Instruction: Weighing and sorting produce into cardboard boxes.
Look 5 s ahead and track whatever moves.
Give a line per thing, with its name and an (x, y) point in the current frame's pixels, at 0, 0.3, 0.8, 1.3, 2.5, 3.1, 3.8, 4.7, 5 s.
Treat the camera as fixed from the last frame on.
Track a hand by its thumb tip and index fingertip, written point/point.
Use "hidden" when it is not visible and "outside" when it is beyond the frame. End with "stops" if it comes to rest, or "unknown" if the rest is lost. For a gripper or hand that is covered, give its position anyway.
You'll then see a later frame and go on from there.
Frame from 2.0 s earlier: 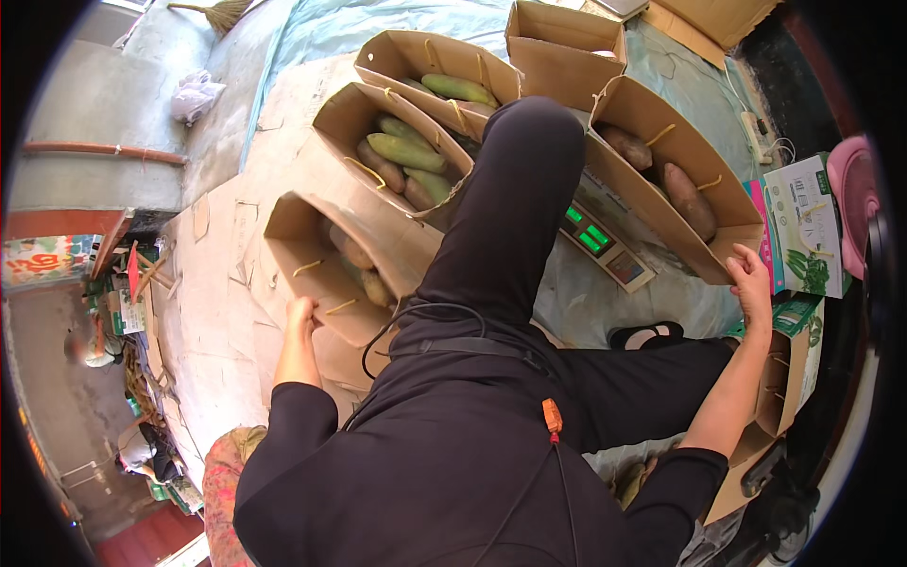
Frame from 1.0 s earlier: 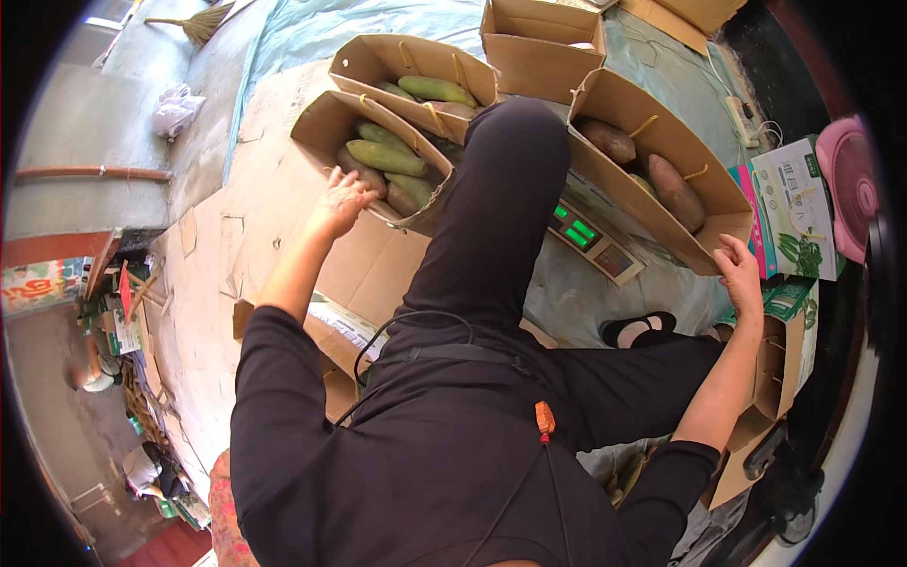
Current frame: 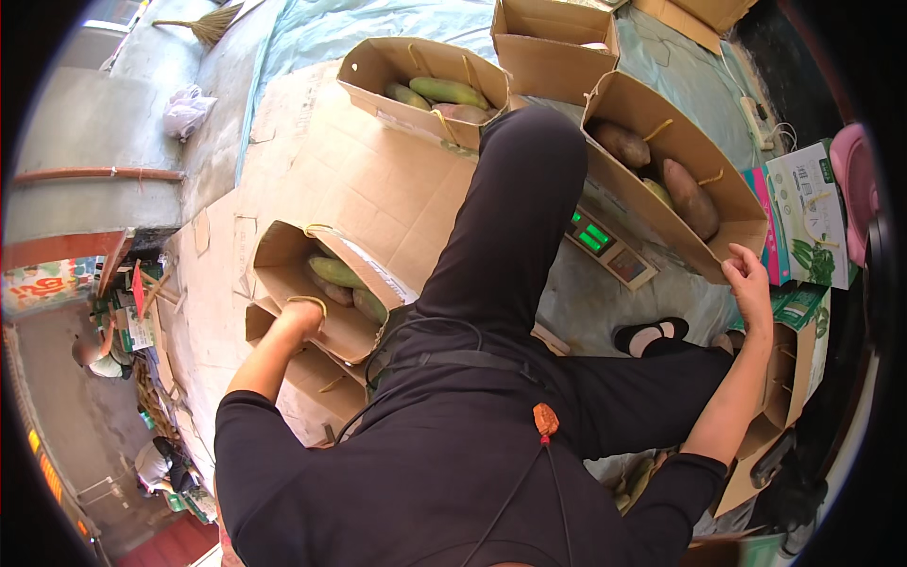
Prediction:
cardboard gift box of radishes: (332, 288) (378, 293) stops
cardboard gift box of radishes: (425, 92) (425, 92) (428, 94) (403, 140) (397, 218) stops
cardboard gift box of radishes: (669, 176) (669, 176) (669, 176) (669, 176) (666, 179) (662, 160) (456, 77) (452, 98) (448, 118)
left hand: (314, 320)/(313, 323) (385, 147)/(397, 116) (416, 130)/(416, 133) (386, 197)/(384, 200) (596, 84)/(566, 92) (570, 96)/(554, 91) (356, 78)/(351, 78) (425, 164)/(432, 159) (384, 178)/(395, 179)
right hand: (727, 266)/(731, 247) (728, 267)/(733, 249) (728, 267)/(733, 252) (729, 268)/(733, 252) (742, 258)/(744, 279) (750, 239)/(752, 250) (555, 121)/(563, 129) (640, 251)/(639, 250) (650, 263)/(652, 258)

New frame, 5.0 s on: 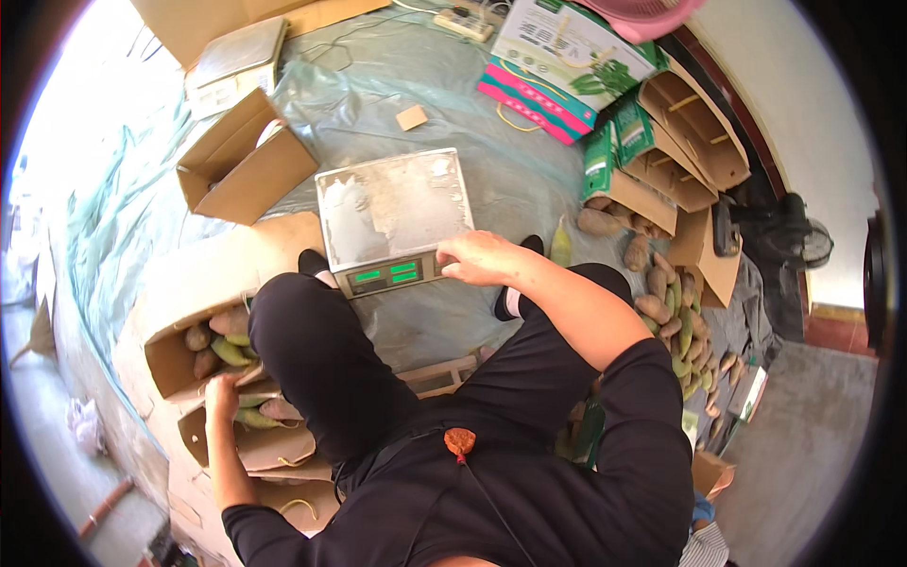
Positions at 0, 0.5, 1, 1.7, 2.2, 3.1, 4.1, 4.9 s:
cardboard gift box of radishes: (213, 344) (179, 355) stops
empty green-and-white cardboard gift box: hidden (686, 304) (686, 304) (686, 304) (686, 289) (695, 267) (402, 179) (389, 187)
left hand: (235, 386)/(242, 378) (205, 375)/(208, 363) (382, 216)/(394, 192) (371, 242)/(377, 227) (378, 247)/(382, 235) (431, 265)/(438, 248) (366, 260)/(368, 223) (357, 263)/(364, 244)
right hand: (445, 273)/(445, 263) (433, 285)/(429, 270) (498, 225)/(489, 207) (627, 329)/(619, 334) (655, 305)/(648, 306) (686, 279)/(688, 275) (459, 214)/(459, 213) (468, 228)/(465, 224)

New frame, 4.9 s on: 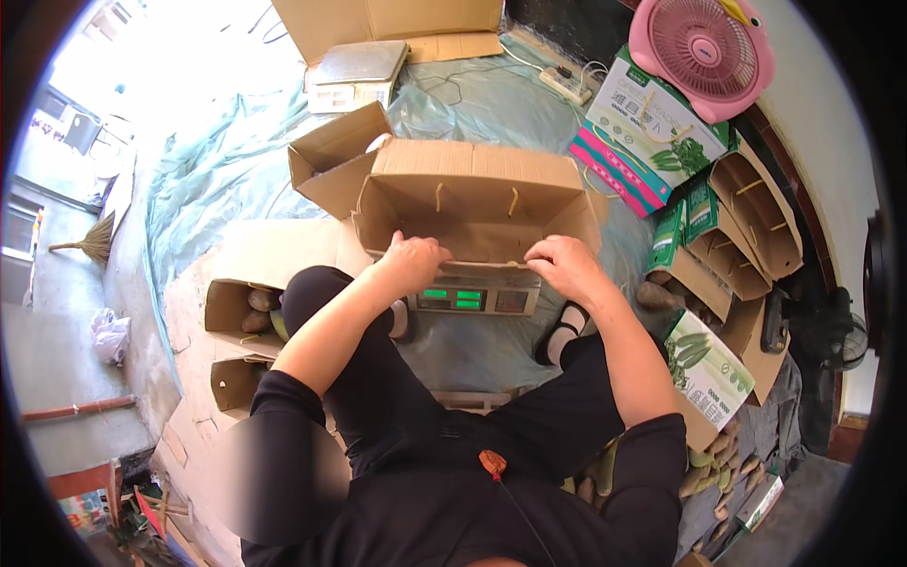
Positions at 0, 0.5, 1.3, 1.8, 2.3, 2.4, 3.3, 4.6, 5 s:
empty green-and-white cardboard gift box: (475, 213) (567, 195) stops
water bottle with mint and pink lid: hidden hidden (379, 152) (355, 109) (466, 141) (481, 205) (509, 280) (522, 241) (532, 304)
left hand: (431, 272)/(441, 259) (355, 137)/(354, 132) (381, 154)/(376, 148) (345, 90)/(348, 79) (428, 105)/(452, 74) (481, 170)/(514, 136) (515, 242)/(533, 252) (567, 182)/(533, 80) (501, 173)/(517, 59)
right hand: (534, 263)/(532, 260) (537, 234)/(536, 229) (521, 249)/(517, 233) (521, 244)/(519, 219) (526, 200)/(487, 210) (537, 200)/(471, 222) (511, 354)/(485, 245) (493, 308)/(526, 206) (506, 322)/(507, 231)

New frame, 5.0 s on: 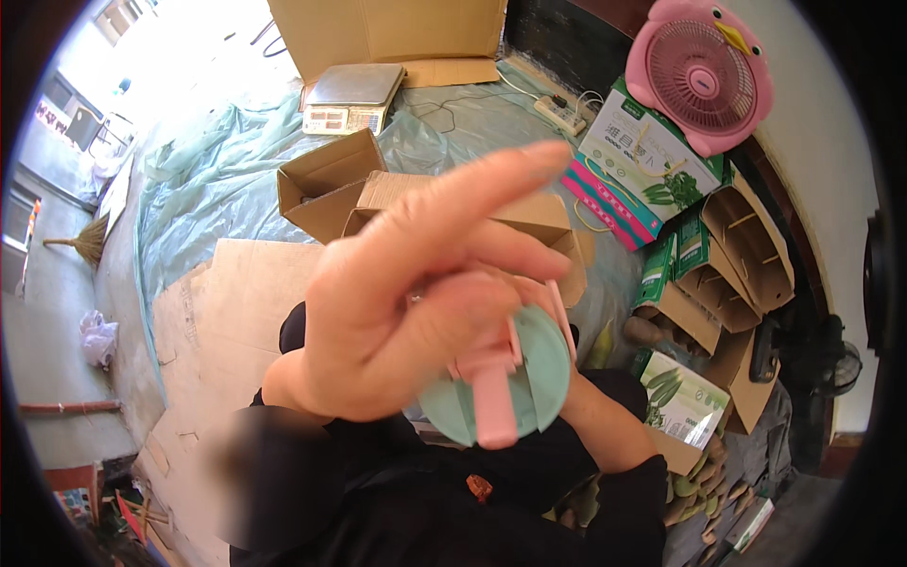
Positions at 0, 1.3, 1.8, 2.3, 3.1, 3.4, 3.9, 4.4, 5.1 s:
water bottle with mint and pink lid: (496, 371) (526, 342) (524, 339) (499, 294) (494, 313) (485, 313) (491, 317) (486, 318) (494, 297)
right hand: (476, 377)/(483, 282) (495, 351)/(482, 335) (492, 347)/(481, 330) (485, 352)/(485, 311) (473, 380)/(481, 318) (472, 382)/(486, 322) (475, 381)/(481, 325) (474, 381)/(482, 324) (467, 374)/(483, 312)

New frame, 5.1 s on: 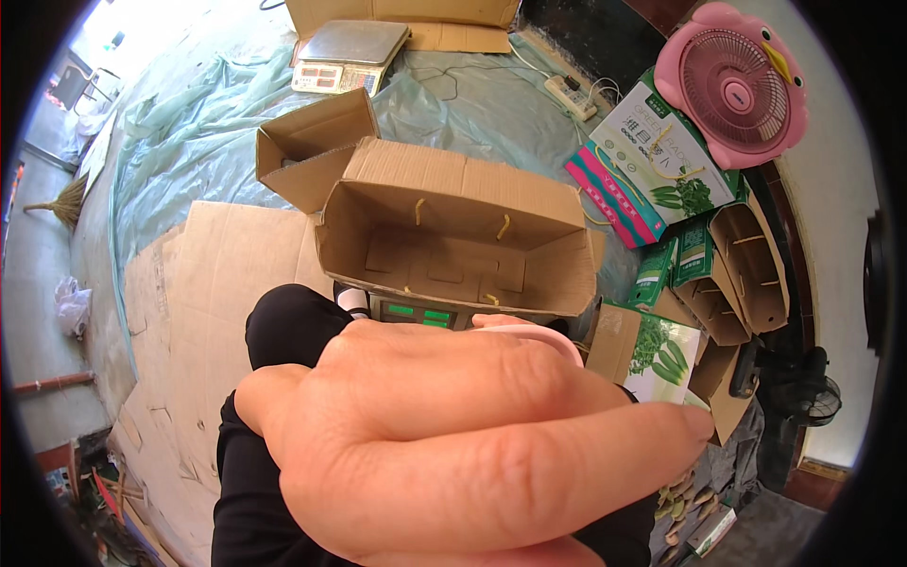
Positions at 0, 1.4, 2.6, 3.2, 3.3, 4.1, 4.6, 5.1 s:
water bottle with mint and pink lid: (527, 337) (520, 358) (519, 436) (499, 390) (502, 392) (460, 351) (418, 271) (331, 91)
left hand: outside/(635, 431) outside/(626, 474) (583, 387)/(601, 232) (544, 363)/(603, 317) (535, 368)/(598, 324) (432, 273)/(447, 245) (426, 198)/(456, 137) (333, 56)/(339, 36)
right hand: (466, 397)/(495, 334) (478, 383)/(481, 341) (479, 397)/(506, 297) (454, 396)/(477, 299) (452, 396)/(475, 301) (450, 401)/(475, 297) (436, 346)/(473, 243) (468, 321)/(475, 271)

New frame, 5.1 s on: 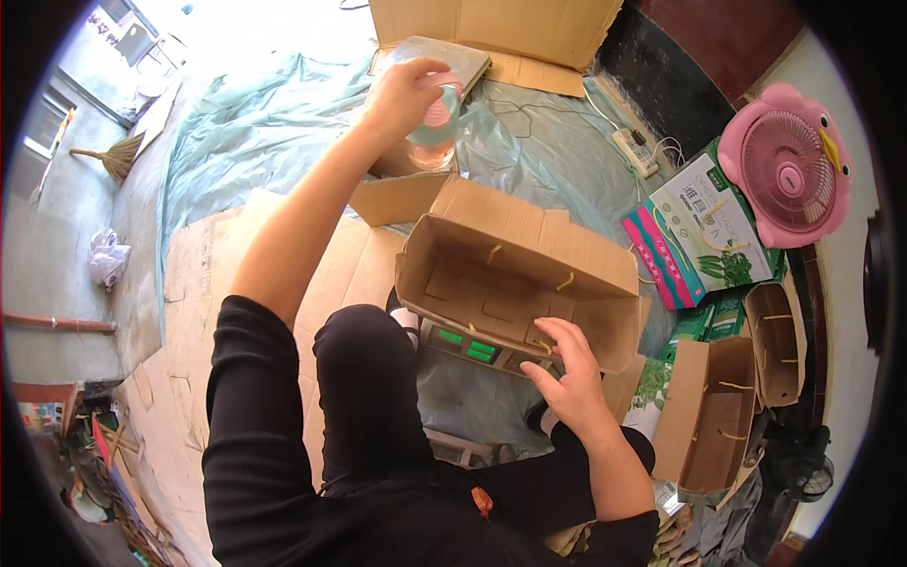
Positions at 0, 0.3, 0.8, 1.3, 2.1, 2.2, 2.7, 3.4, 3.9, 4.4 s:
water bottle with mint and pink lid: (432, 125) (432, 142) (446, 175) (442, 170) (443, 163) stops
left hand: (441, 91)/(447, 71) (433, 125)/(434, 109) (448, 169)/(444, 164) (450, 164)/(441, 158) (357, 382)/(359, 373) (366, 399)/(367, 389) (379, 439)/(384, 440) (385, 427)/(391, 428) (386, 421)/(391, 424) (380, 427)/(386, 427)
right hand: (528, 368)/(543, 325) (540, 361)/(553, 319) (545, 366)/(558, 322) (545, 367)/(556, 326) (557, 366)/(565, 327) (562, 370)/(567, 331) (551, 350)/(548, 325) (562, 349)/(557, 330) (554, 349)/(553, 323) (686, 353)/(691, 330)

